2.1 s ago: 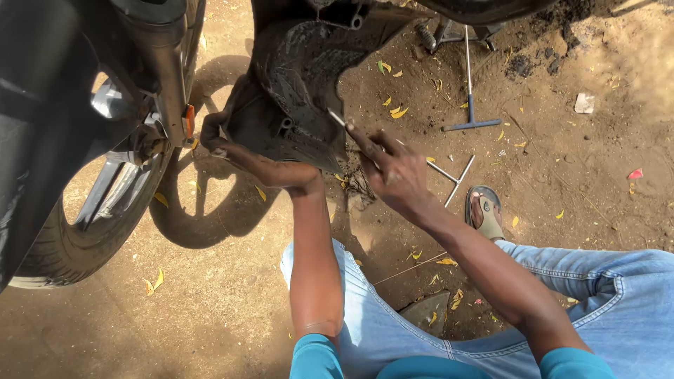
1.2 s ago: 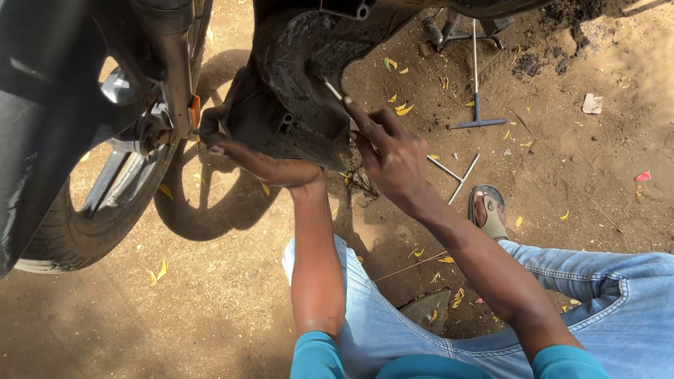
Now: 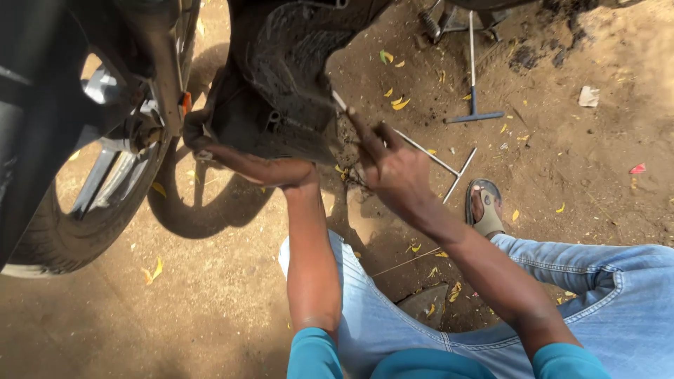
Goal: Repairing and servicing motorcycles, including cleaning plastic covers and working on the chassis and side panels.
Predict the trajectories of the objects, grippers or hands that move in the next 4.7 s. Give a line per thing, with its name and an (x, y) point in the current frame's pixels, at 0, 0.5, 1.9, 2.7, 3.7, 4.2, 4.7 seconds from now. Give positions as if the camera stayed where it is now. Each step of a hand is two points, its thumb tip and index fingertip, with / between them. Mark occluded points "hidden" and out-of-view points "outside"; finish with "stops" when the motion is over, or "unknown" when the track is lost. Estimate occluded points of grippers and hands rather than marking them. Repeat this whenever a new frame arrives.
black plastic sprocket cover: (286, 76) (292, 85) (291, 81) (287, 96) (273, 90) (284, 83) (286, 87)
green-handled screwdriver: (352, 116) (348, 122) (364, 126) (353, 119) (352, 130) (359, 130) (360, 129)
left hand: (222, 155)/(200, 149) (292, 155)/(211, 158) (257, 177)/(207, 166) (258, 160)/(197, 153) (255, 172)/(194, 173) (256, 160)/(198, 154) (275, 128)/(194, 149)
right hand: (356, 153)/(353, 117) (358, 155)/(354, 120) (373, 155)/(363, 128) (379, 144)/(353, 120) (363, 165)/(354, 128) (371, 165)/(362, 131) (372, 157)/(360, 126)

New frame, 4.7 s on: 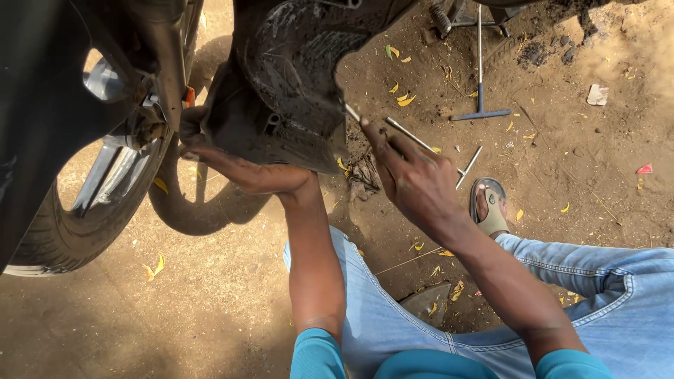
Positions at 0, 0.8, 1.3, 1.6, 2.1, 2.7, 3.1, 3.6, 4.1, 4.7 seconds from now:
black plastic sprocket cover: (289, 80) (292, 85) (289, 87) (281, 85) (284, 86) (283, 89) (280, 87) (280, 88) (272, 88) (285, 88)
green-handled screwdriver: (365, 125) (366, 111) (357, 123) (361, 124) (361, 125) (353, 134) (350, 142) (349, 144) (351, 157) (327, 138)
left hand: (277, 123)/(192, 145) (296, 125)/(189, 148) (296, 126)/(179, 141) (288, 128)/(177, 146) (275, 148)/(187, 148) (282, 129)/(188, 153) (272, 139)/(185, 153) (240, 176)/(185, 152) (240, 174)/(184, 159) (284, 134)/(184, 144)
right hand: (376, 155)/(366, 122) (397, 131)/(366, 110) (388, 136)/(356, 117) (390, 149)/(359, 124) (385, 152)/(361, 129) (374, 162)/(355, 135) (367, 169)/(349, 144) (368, 171)/(351, 148) (366, 175)/(347, 155) (357, 166)/(330, 139)

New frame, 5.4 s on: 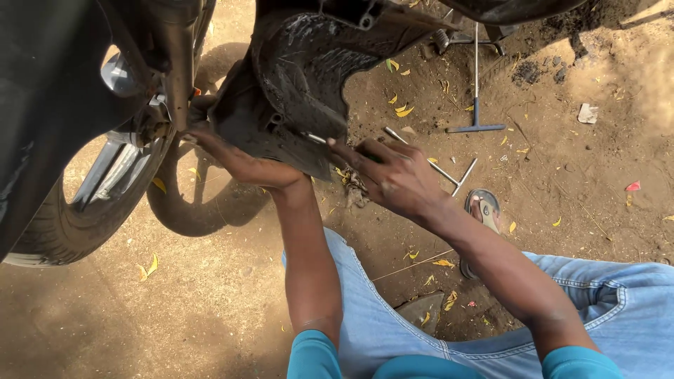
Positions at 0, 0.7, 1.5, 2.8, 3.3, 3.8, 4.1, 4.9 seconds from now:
black plastic sprocket cover: (294, 86) (274, 86) (275, 90) (272, 90) (271, 89) (276, 91) (283, 94) (273, 96)
green-handled screwdriver: (334, 143) (365, 143) (352, 161) (360, 151) (351, 156) (350, 144) (344, 148) (362, 149)
left hand: (282, 126)/(199, 138) (282, 143)/(182, 162) (283, 136)/(181, 165) (298, 167)/(208, 193) (303, 204)/(231, 230) (295, 143)/(178, 180) (296, 140)/(179, 179) (268, 134)/(171, 175)
right hand: (355, 169)/(330, 139) (383, 172)/(363, 147) (382, 168)/(359, 149) (385, 168)/(365, 139) (381, 173)/(364, 155) (376, 168)/(364, 166) (376, 179)/(350, 153) (379, 182)/(360, 153)

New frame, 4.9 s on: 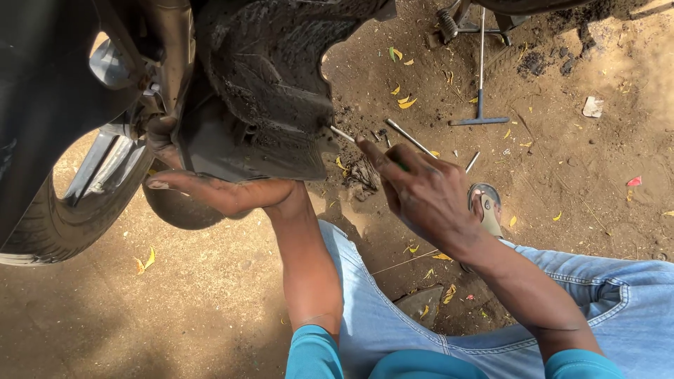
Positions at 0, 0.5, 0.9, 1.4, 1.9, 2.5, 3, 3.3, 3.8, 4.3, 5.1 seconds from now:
black plastic sprocket cover: (265, 88) (258, 92) (268, 91) (271, 96) (270, 90) (275, 73) (260, 53) (271, 67) (241, 202) (223, 278) (185, 307)
green-handled screwdriver: (359, 143) (347, 159) (367, 106) (330, 94) (330, 87) (336, 77) (319, 61) (329, 86) (286, 175) (260, 243) (233, 308)
left hand: (261, 129)/(160, 173) (256, 134)/(148, 178) (248, 179)/(165, 178) (267, 161)/(170, 178) (251, 159)/(165, 168) (256, 144)/(186, 145) (229, 133)/(202, 102) (239, 135)/(208, 136) (232, 244)/(213, 254) (226, 331)/(211, 339) (221, 361)/(207, 349)
right hand: (377, 177)/(357, 147) (373, 182)/(350, 154) (379, 135)/(362, 113) (360, 121)/(331, 97) (362, 112)/(332, 86) (357, 101)/(334, 71) (370, 97)/(321, 56) (366, 93)/(315, 81) (325, 173)/(288, 172) (282, 241)/(250, 238) (269, 297)/(228, 305)

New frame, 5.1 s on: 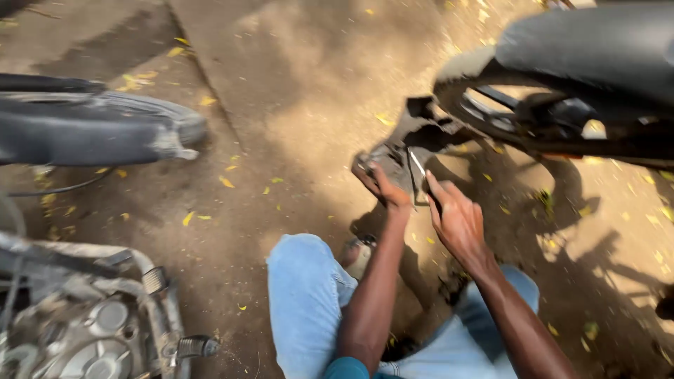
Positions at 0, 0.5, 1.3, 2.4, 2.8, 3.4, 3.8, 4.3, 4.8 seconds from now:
black plastic sprocket cover: (413, 145) (414, 144) (421, 150) (415, 155) (421, 157) (425, 154) stops
green-handled screwdriver: (427, 176) (432, 158) (440, 151) (431, 175) (441, 173) (459, 170) (446, 174) (448, 173) (463, 177)
left hand: (375, 167)/(369, 158) (365, 172)/(357, 160) (356, 165)/(370, 147) (356, 168)/(363, 154) (356, 168)/(357, 157) (359, 166)/(369, 152) (361, 169)/(362, 157) (365, 175)/(362, 164) (368, 175)/(361, 167)
right hand: (430, 199)/(430, 172) (444, 190)/(438, 159) (462, 181)/(442, 150) (446, 193)/(441, 169) (454, 201)/(450, 171) (453, 201)/(450, 177) (460, 196)/(462, 171) (462, 195)/(467, 172) (476, 201)/(480, 176)

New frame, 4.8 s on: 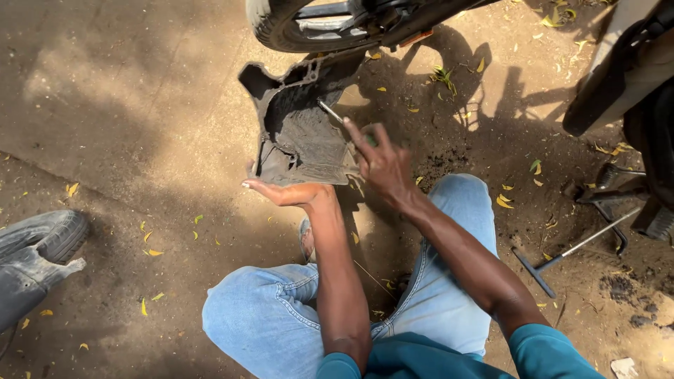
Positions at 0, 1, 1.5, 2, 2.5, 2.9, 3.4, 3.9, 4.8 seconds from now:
green-handled screwdriver: (345, 122) (391, 94) (378, 97) (356, 114) (367, 108) (369, 109) (369, 107) (380, 93) (367, 97)
left hand: (252, 182)/(249, 171) (260, 186)/(250, 175) (251, 186)/(248, 170) (246, 188)/(247, 164) (251, 190)/(247, 172) (256, 190)/(250, 178) (252, 190)/(249, 164) (248, 192)/(247, 178) (241, 178)/(256, 154)
right hand: (372, 136)/(358, 112) (390, 127)/(380, 103) (388, 119)/(381, 96) (374, 130)/(363, 107) (383, 132)/(370, 108) (386, 133)/(375, 108) (386, 132)/(375, 107) (384, 121)/(380, 97) (391, 118)/(378, 95)

